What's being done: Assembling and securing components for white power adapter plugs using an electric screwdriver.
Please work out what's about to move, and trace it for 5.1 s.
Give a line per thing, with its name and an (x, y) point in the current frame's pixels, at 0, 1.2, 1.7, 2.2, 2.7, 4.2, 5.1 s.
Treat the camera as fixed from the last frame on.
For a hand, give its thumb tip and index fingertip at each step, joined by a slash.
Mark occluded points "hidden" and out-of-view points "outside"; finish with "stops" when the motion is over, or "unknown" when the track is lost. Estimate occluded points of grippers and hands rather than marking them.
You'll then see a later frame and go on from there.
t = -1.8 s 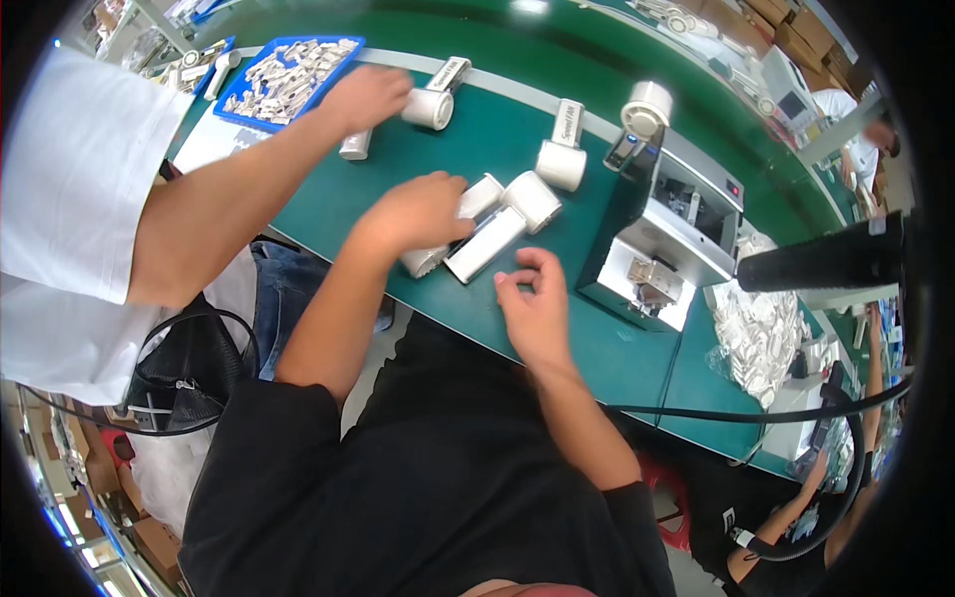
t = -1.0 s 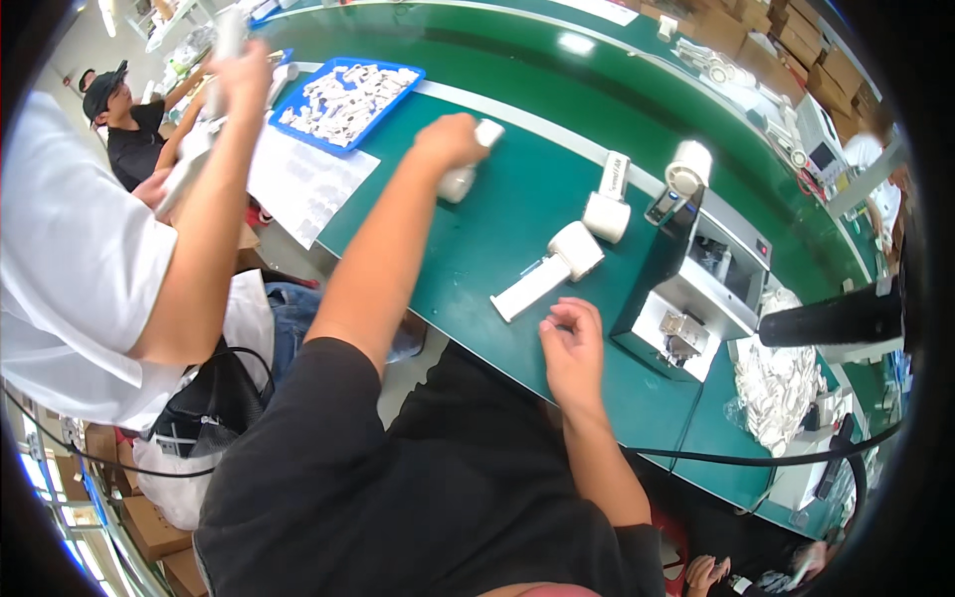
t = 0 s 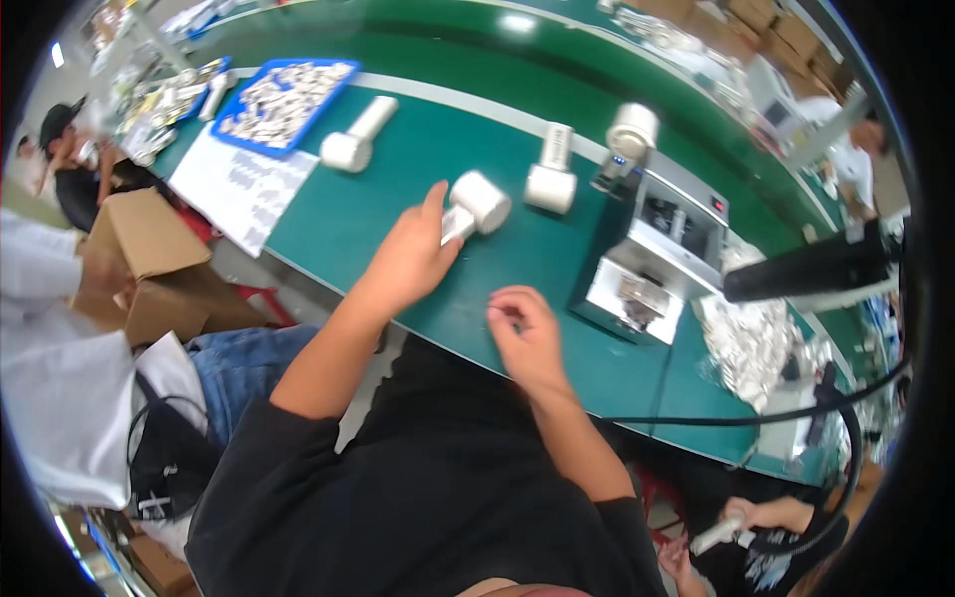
white handheld fan: (464, 213) (421, 113) (421, 113) hidden hidden hidden hidden
white handheld fan: (552, 170) (422, 160) (415, 171) hidden hidden hidden hidden
white handheld fan: hidden hidden hidden (813, 244) (813, 244) (794, 223) (662, 402)
left hand: (453, 240)/(442, 186) (439, 179)/(398, 143) (576, 183)/(565, 130) (565, 155)/(577, 138) (550, 154)/(560, 131) (509, 203)/(529, 167) (597, 420)/(614, 339)
right hand: (490, 313)/(492, 305) (461, 335)/(466, 327) (470, 373)/(468, 366) (533, 410)/(531, 402) (723, 371)/(720, 368) (785, 234)/(797, 222) (701, 378)/(696, 364)

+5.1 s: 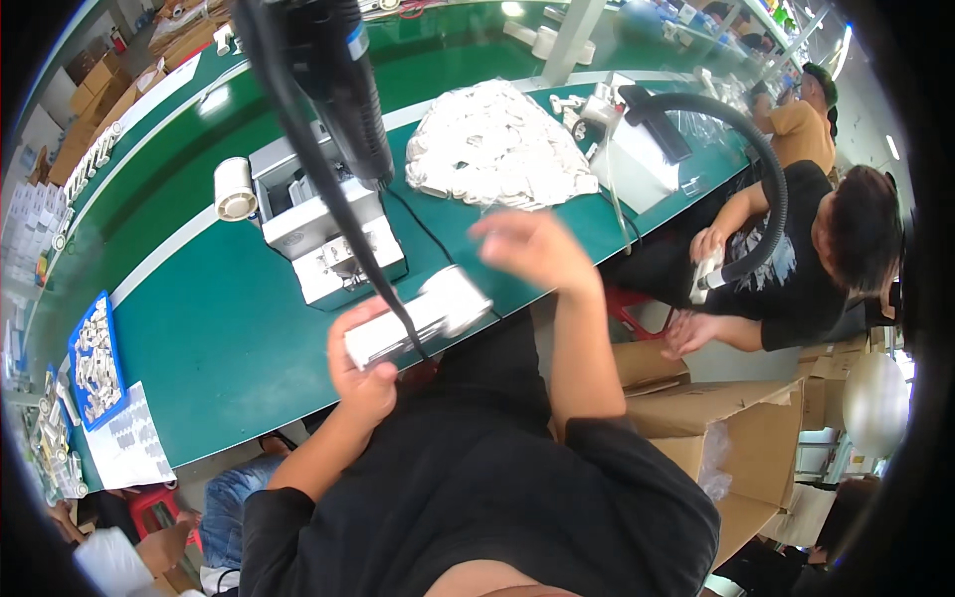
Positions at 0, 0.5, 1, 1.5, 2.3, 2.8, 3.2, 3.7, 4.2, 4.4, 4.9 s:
white handheld fan: (418, 319) (350, 338) (334, 351) (286, 353) (306, 343) (308, 343) (298, 352) (297, 348) (312, 342) (311, 343) (326, 334)
black electric screwdriver: (340, 82) (340, 82) (340, 82) (326, 117) (247, 254) (218, 287) (349, 177) (358, 164) (291, 216) (288, 220) (433, 114)
white plastic end cap: hidden hidden (358, 340) (312, 336) (339, 322) (340, 326) (330, 331) (330, 329) (346, 323) stops
left hand: (390, 378)/(361, 303) (382, 360)/(358, 289) (374, 365)/(359, 293) (318, 358)/(307, 303) (361, 349)/(330, 297) (362, 352)/(331, 296) (348, 358)/(323, 298) (347, 355)/(323, 297) (369, 351)/(340, 299) (369, 352)/(339, 301) (358, 350)/(334, 302)
right hand: (492, 244)/(482, 236) (528, 137)/(518, 129) (356, 330)/(347, 313) (283, 129)/(287, 102) (355, 140)/(223, 141) (351, 207)/(229, 168) (311, 209)/(312, 182) (312, 197)/(310, 172) (357, 137)/(239, 137) (362, 126)/(238, 126) (251, 238)/(247, 177)

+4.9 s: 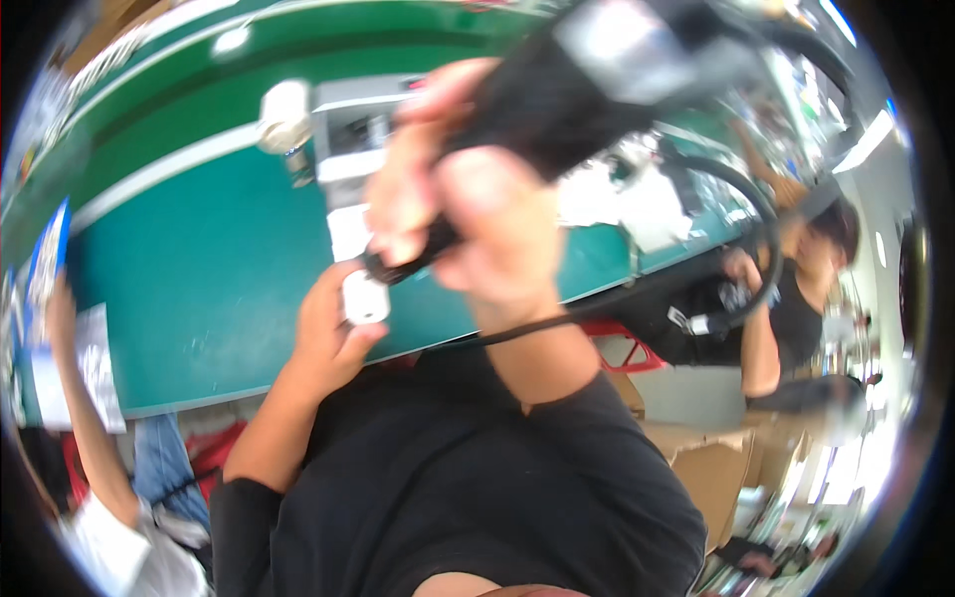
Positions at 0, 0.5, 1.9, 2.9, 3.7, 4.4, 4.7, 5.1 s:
white handheld fan: (364, 300) (170, 211) hidden hidden hidden (133, 237) stops
white handheld fan: hidden (612, 85) (612, 85) (612, 85) (537, 59) (554, 140) (470, 308) (376, 303)
black electric screwdriver: (545, 112) (488, 49) (422, 86) hidden (339, 73) stops
left hand: (384, 324)/(360, 268) (169, 216)/(167, 190) unknown
right hand: (449, 162)/(400, 96) (452, 129)/(463, 78) (419, 164)/(437, 124) (509, 100)/(514, 86) (534, 63)/(542, 58) (577, 154)/(559, 128) (490, 304)/(458, 280) (535, 160)/(540, 157)

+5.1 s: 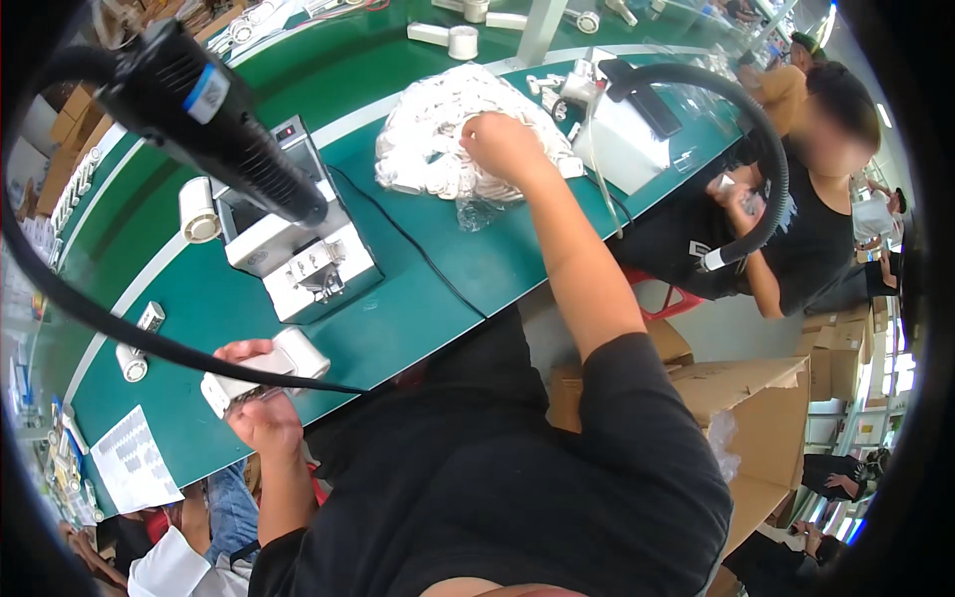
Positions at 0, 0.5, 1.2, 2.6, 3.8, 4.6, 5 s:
white handheld fan: (266, 372) (276, 361) (296, 357) (257, 378) (248, 386) (248, 391) (151, 372)
black electric screwdriver: (216, 127) (216, 127) (216, 127) (305, 181) (287, 196) (180, 281) (263, 144)
white plastic end cap: hidden hidden (415, 234) (301, 344) (299, 346) (305, 342) hidden
left hand: (248, 414)/(223, 343) (317, 361)/(275, 313) (352, 363)/(311, 297) (317, 366)/(288, 316) (316, 371)/(291, 310) (328, 371)/(298, 318) (190, 365)/(168, 339)
right hand: (464, 139)/(471, 133) (470, 144)/(471, 130) (424, 213)/(408, 205) (239, 209)/(213, 158) (255, 241)/(245, 194) (158, 301)/(132, 209) (238, 217)/(241, 117)

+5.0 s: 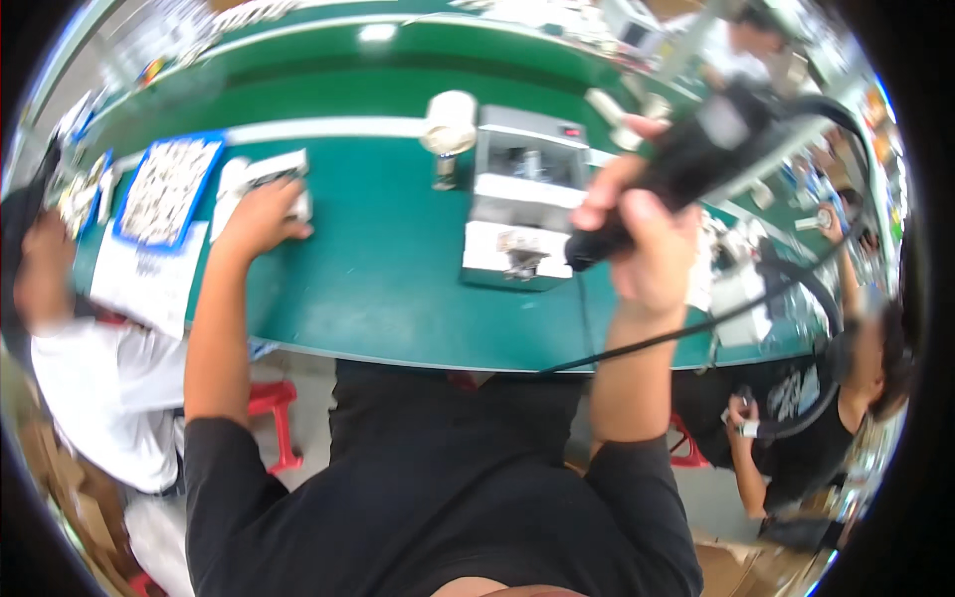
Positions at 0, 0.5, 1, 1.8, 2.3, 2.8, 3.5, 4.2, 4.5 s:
white handheld fan: (612, 118) (599, 113) (626, 257) (443, 314) (488, 322) (495, 328) (475, 315) (501, 322) (501, 322)
black electric screwdriver: (675, 172) (645, 121) (645, 121) (645, 121) (645, 121) (645, 121) (606, 180) (669, 253) (665, 267)
white plastic end cap: hidden hidden hidden hidden hidden (507, 325) (479, 310) (508, 318) (509, 317)
left hand: (300, 231)/(298, 194) (400, 299)/(402, 262) (442, 309)/(441, 269) (470, 338)/(456, 284) (502, 347)/(505, 280) (510, 351)/(504, 282) (487, 339)/(487, 280) (518, 350)/(515, 291) (518, 348)/(510, 287)
right hand: (634, 195)/(628, 118) (597, 125)/(618, 108) (669, 256)/(666, 237) (643, 239)/(642, 235) (679, 224)/(685, 217) (511, 328)/(517, 305) (563, 180)/(573, 153) (672, 284)/(658, 176) (689, 300)/(651, 177)

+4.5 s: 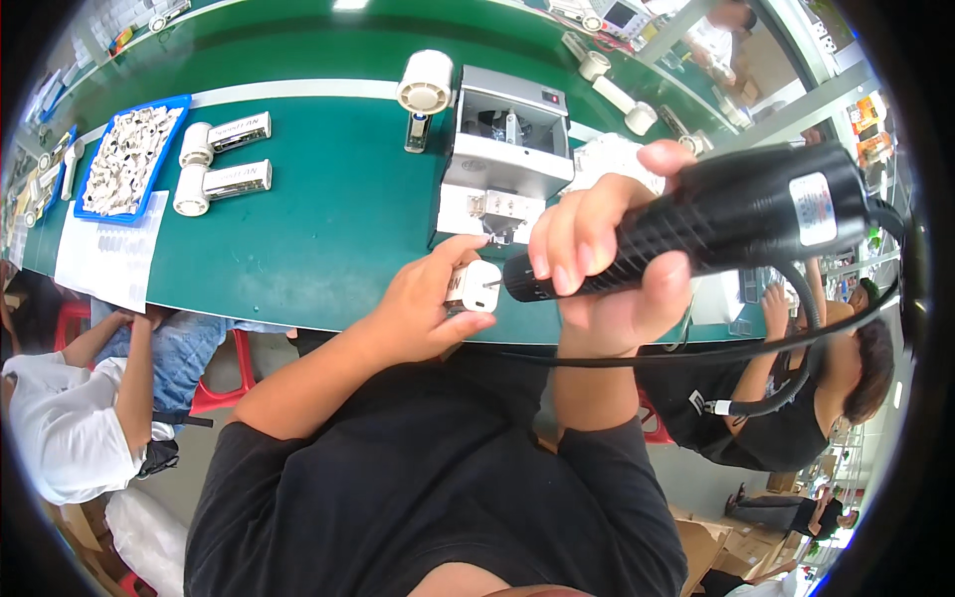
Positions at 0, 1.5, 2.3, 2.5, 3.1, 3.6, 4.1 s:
white handheld fan: (472, 290) (480, 293) (214, 228) stops
white handheld fan: (627, 104) (627, 104) (627, 104) (607, 100) (556, 187) (476, 312) (395, 260)
black electric screwdriver: (694, 221) (685, 208) (661, 116) (635, 98) stops
left hand: (490, 318)/(481, 253) (495, 322)/(491, 266) (377, 259)/(374, 247) (400, 267)/(403, 249) (402, 257)/(405, 234) (456, 357)/(461, 276) (420, 283)/(415, 221)
right hand: (693, 267)/(651, 137) (709, 241)/(656, 110) (671, 127)/(629, 90) (613, 88)/(623, 74) (678, 146)/(683, 131) (523, 327)/(512, 269) (617, 209)/(620, 210)

